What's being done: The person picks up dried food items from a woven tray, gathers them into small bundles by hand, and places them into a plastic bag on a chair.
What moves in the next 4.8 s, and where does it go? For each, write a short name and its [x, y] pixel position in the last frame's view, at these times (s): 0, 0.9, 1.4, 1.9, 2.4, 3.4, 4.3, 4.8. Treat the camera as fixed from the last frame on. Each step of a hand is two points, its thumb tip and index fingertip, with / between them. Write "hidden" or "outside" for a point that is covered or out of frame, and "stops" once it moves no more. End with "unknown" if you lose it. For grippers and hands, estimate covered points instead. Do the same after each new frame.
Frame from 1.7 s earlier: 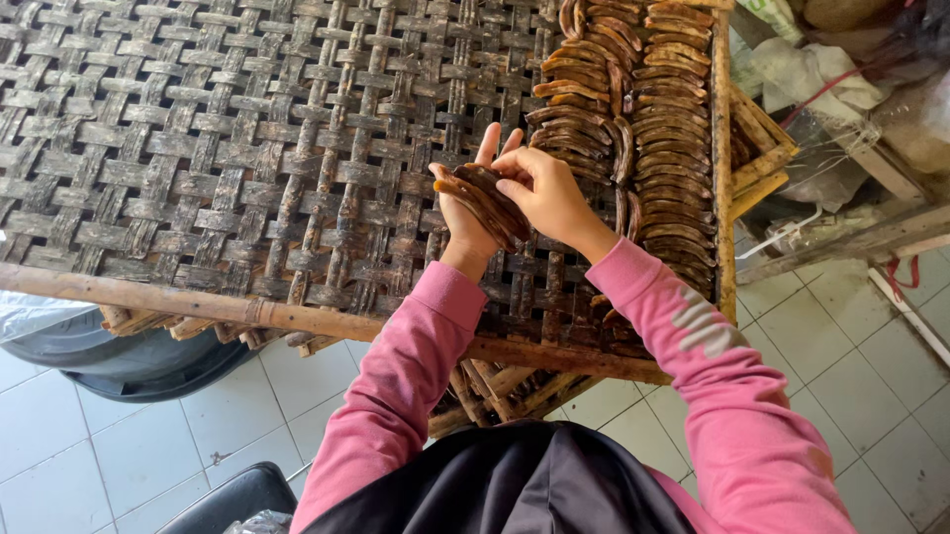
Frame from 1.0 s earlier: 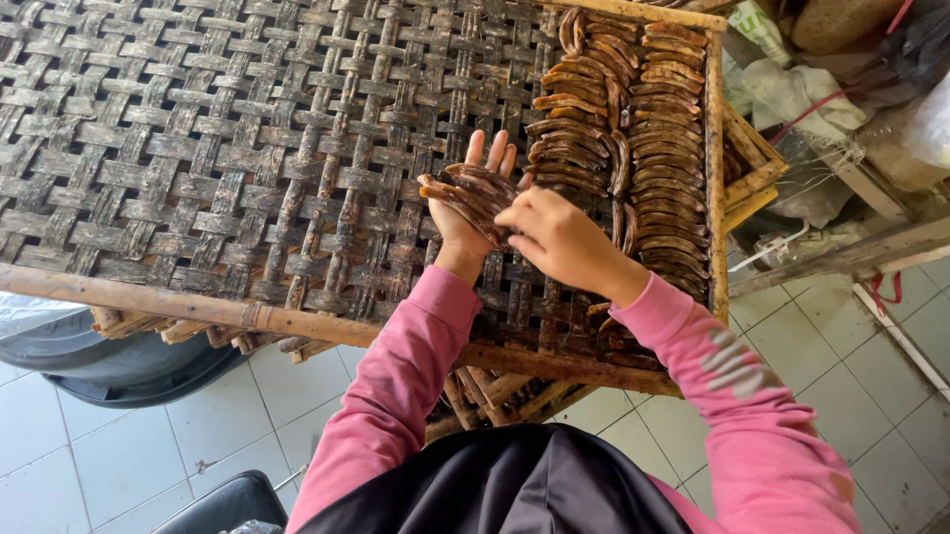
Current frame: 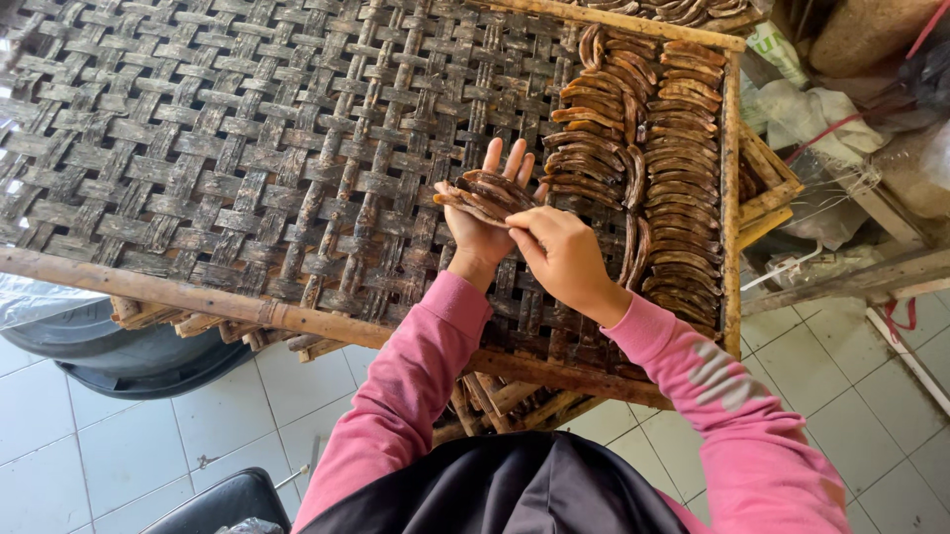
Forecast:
bundle of dried banana strips: [485, 200] [483, 212] [483, 214] [484, 211] [486, 224] [494, 228] [497, 225] [487, 221]
left hand: [431, 183]/[496, 139] [425, 183]/[491, 136] [457, 177]/[500, 143] [461, 174]/[503, 146] [452, 176]/[505, 144] [451, 177]/[521, 147] [446, 173]/[520, 140] [433, 178]/[499, 140]
right hand: [513, 232]/[511, 219] [541, 250]/[508, 235] [488, 242]/[485, 208] [491, 241]/[496, 214] [505, 210]/[507, 194] [527, 202]/[524, 185] [521, 208]/[517, 199] [577, 205]/[578, 192]

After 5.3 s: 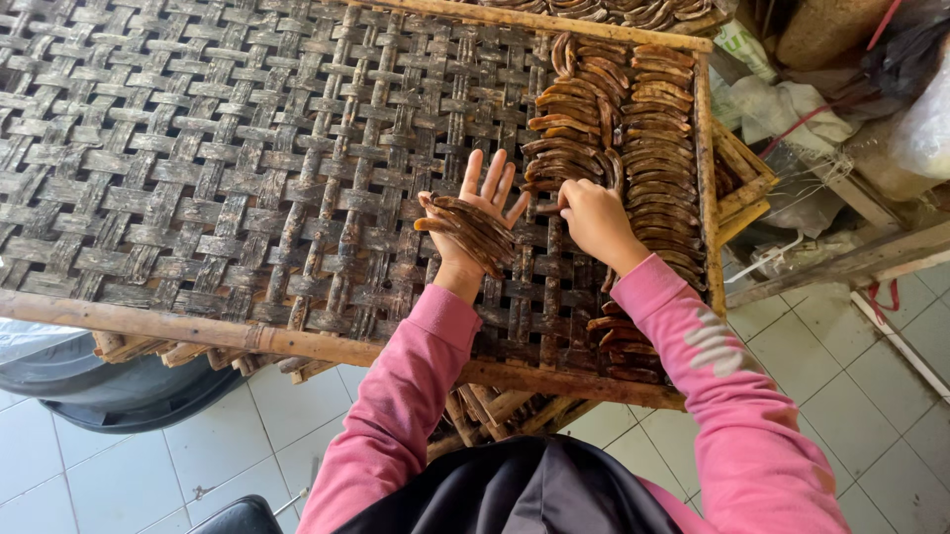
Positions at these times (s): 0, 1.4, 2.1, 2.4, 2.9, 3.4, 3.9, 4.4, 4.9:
bundle of dried banana strips: [469, 231] [480, 238] [481, 234] stops
left hand: [413, 190]/[478, 150] [433, 193]/[498, 163] [428, 195]/[491, 158] [429, 196]/[491, 160] [434, 198]/[501, 165] stops
right hand: [560, 213]/[564, 204] [495, 214]/[501, 206] [562, 204]/[561, 191] [559, 173]/[562, 168] [533, 176]/[535, 172] [559, 192]/[559, 179] [506, 204]/[507, 197] [569, 184]/[566, 172] [560, 189]/[563, 177]

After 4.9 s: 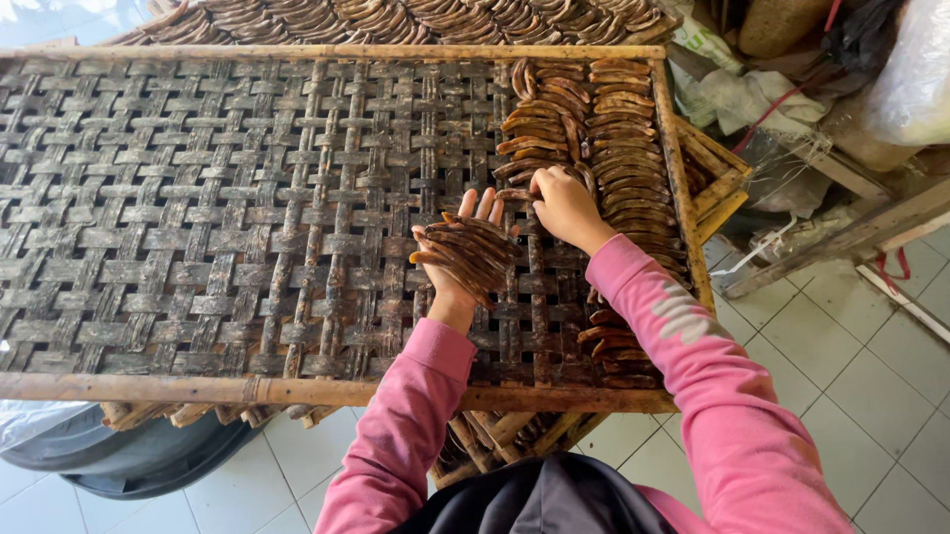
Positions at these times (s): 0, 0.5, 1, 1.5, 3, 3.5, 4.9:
bundle of dried banana strips: [468, 254] [464, 252] [466, 248] [467, 248] outside outside outside
dried banana strip: hidden hidden [511, 170] [521, 167] outside outside hidden
left hand: [409, 228]/[471, 189] [405, 223]/[466, 188] [407, 227]/[466, 189] [407, 232]/[464, 191] outside outside outside
right hand: [536, 201]/[537, 189] [486, 211]/[485, 202] [541, 189]/[533, 181] [532, 177]/[532, 162] outside outside outside

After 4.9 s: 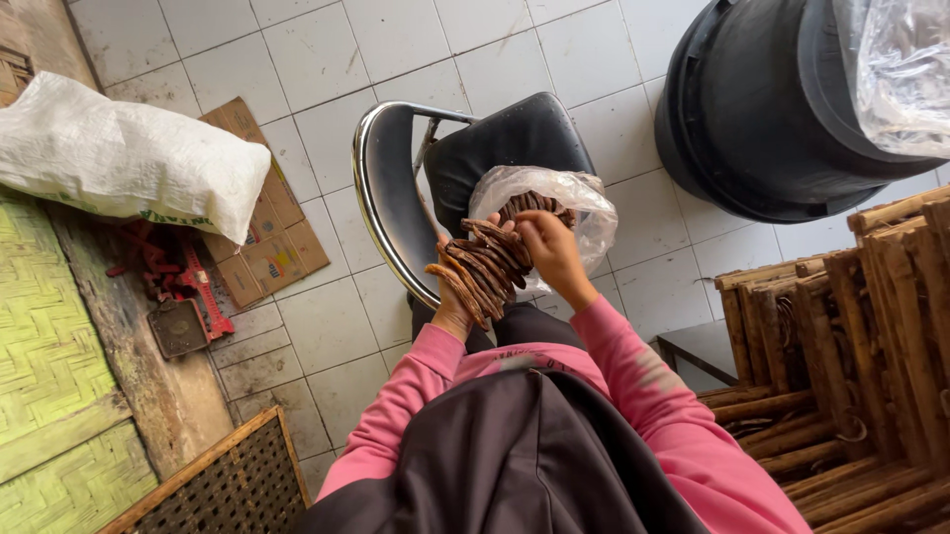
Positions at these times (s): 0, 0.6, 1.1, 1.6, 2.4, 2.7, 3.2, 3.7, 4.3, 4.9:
bundle of dried banana strips: [479, 268] [420, 268] [400, 246] [414, 230] [402, 245] [402, 242] [425, 245] [423, 256] [410, 250] [437, 239]
left hand: [434, 231]/[495, 214] [363, 238]/[424, 203] [336, 222]/[394, 182] [353, 202]/[416, 166] [342, 213]/[398, 172] [344, 205]/[403, 166] [372, 208]/[432, 174] [371, 212]/[435, 184] [357, 212]/[417, 181] [387, 193]/[448, 167]
right hand: [524, 230]/[520, 222] [526, 251]/[521, 230] [449, 230]/[449, 228] [442, 221]/[445, 212] [489, 222]/[489, 212] [458, 218]/[455, 211] [476, 183]/[479, 181] [494, 202]/[486, 186] [457, 210]/[457, 207] [465, 203]/[468, 192]

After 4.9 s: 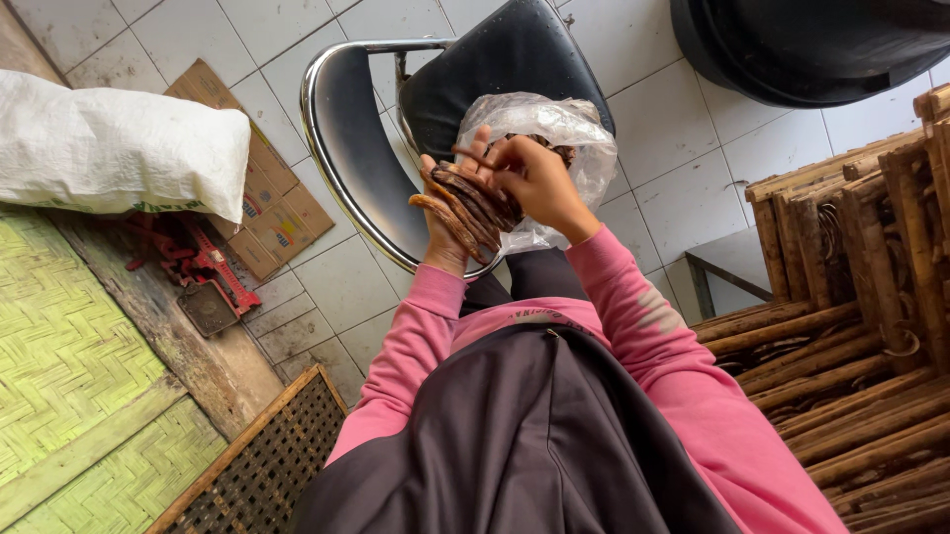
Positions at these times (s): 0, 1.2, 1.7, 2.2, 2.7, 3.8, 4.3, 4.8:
bundle of dried banana strips: [466, 209] [470, 221] [475, 230] [468, 236] [460, 233] [475, 227] [496, 237] [504, 236]
left hand: [418, 158]/[484, 133] [427, 167]/[495, 142] [435, 172]/[503, 148] [428, 178]/[495, 153] [417, 176]/[483, 149] [434, 168]/[504, 141] [463, 174]/[537, 153] [474, 172]/[543, 152]
right hand: [496, 176]/[500, 163] [529, 159]/[529, 158] [521, 199]/[522, 182] [520, 181]/[517, 170] [525, 189]/[527, 185] [561, 167]/[559, 155] [552, 224]/[563, 207] [551, 199]/[555, 188]

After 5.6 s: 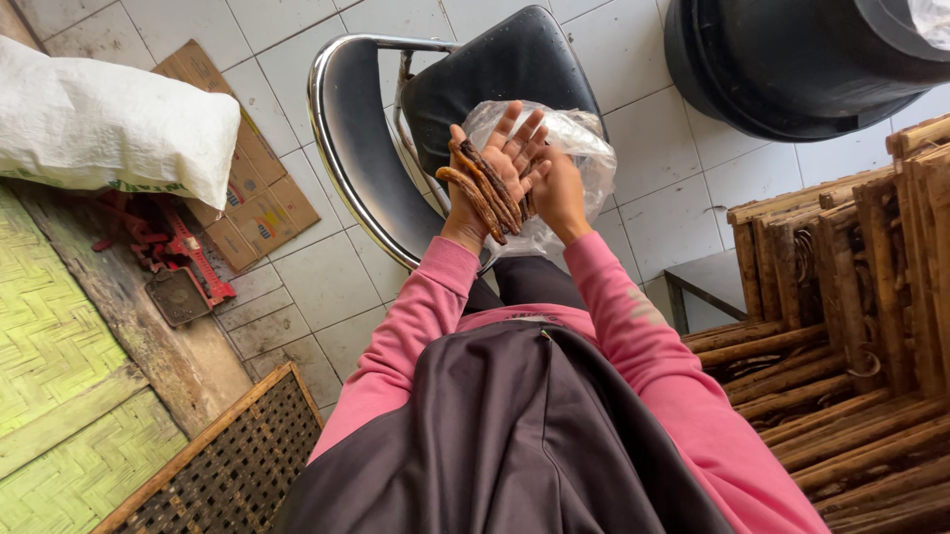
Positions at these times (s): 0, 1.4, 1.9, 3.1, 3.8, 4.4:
bundle of dried banana strips: [481, 191] [491, 206] [491, 220] [464, 175] [497, 201] [458, 205]
left hand: [450, 125]/[519, 104] [465, 145]/[525, 131] [454, 160]/[519, 145] [438, 113]/[502, 90] [461, 135]/[529, 116] [421, 140]/[478, 113]
right hand: [538, 169]/[533, 158] [513, 210]/[510, 191] [511, 216]/[510, 191] [538, 161]/[550, 153] [516, 199]/[521, 178] [537, 163]/[541, 150]

